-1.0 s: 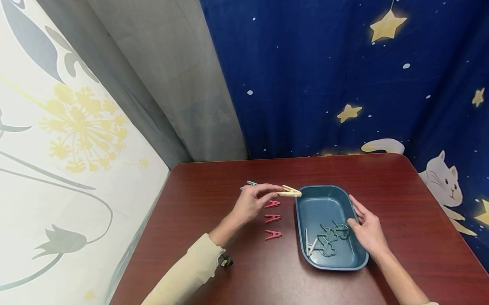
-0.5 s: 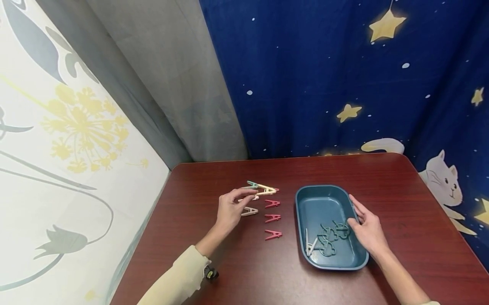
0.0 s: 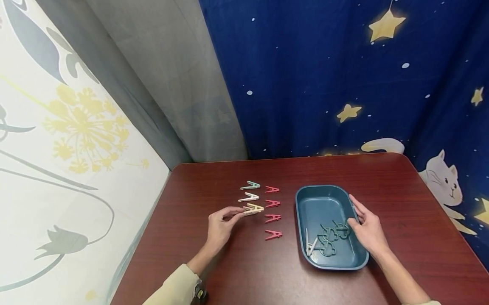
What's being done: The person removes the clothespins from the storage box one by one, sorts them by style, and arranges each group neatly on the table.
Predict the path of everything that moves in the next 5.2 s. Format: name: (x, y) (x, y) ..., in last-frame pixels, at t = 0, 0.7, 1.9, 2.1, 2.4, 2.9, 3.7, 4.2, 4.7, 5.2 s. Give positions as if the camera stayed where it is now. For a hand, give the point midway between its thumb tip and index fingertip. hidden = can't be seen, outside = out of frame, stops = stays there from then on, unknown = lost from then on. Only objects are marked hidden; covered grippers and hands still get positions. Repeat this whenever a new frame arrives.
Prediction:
yellow clothespin: (254, 209) (251, 225) stops
left hand: (240, 213) (237, 228) (240, 212) (253, 201) (284, 193) (315, 208) (319, 233) (317, 241) (312, 244) (317, 241)

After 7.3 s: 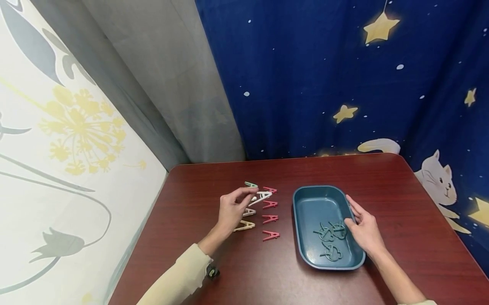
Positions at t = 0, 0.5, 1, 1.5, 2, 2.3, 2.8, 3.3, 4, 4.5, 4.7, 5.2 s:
white clothespin: (261, 197) (247, 224) (244, 240) stops
left hand: (251, 193) (238, 220) (235, 236) (235, 239) (234, 238) (232, 234) (251, 204) (304, 190) (332, 205) (334, 214) (335, 217) (339, 225)

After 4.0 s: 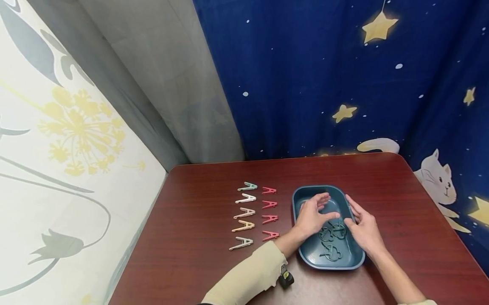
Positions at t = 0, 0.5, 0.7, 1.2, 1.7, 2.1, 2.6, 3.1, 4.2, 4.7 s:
dark green clip: (338, 232) (338, 232) (338, 232) (338, 232) (338, 229) (340, 228) (335, 217) (299, 188) (236, 185) (233, 192)
left hand: (331, 205) (334, 214) (334, 217) (339, 225) (341, 232) (342, 231) (334, 217) (298, 189) (226, 183) (224, 190)

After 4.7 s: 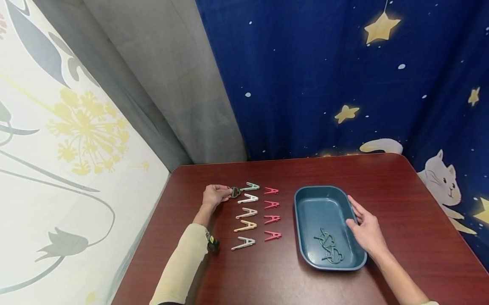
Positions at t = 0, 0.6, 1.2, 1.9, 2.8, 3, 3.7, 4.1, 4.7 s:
left hand: (226, 190) (225, 190) (222, 180) (262, 166) (332, 216) (333, 226) (327, 242) (327, 242) (332, 240)

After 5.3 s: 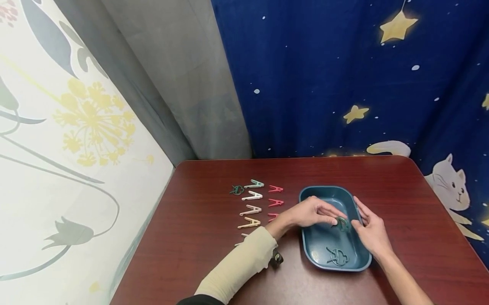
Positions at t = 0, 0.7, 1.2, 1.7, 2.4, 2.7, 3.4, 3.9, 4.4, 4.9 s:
dark green clip: (342, 224) (334, 205) (288, 180) (255, 176) (235, 197) (235, 200) (234, 203) stops
left hand: (338, 222) (324, 203) (280, 179) (245, 176) (225, 195) (224, 198) (225, 200) (226, 199) (232, 177) (289, 170)

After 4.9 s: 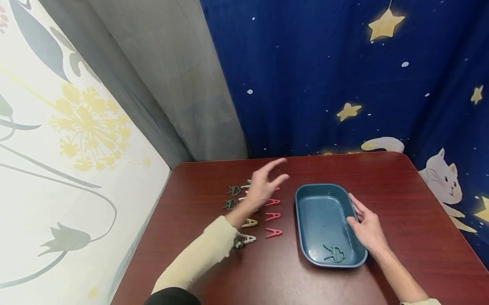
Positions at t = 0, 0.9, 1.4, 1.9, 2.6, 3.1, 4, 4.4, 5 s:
dark green clip: (335, 254) (335, 254) (335, 254) (337, 254) (346, 257) (349, 258) (320, 220) (287, 207) (246, 196)
left hand: (283, 168) (338, 227) (339, 247) (337, 255) (348, 264) (349, 261) (317, 218) (283, 204) (237, 194)

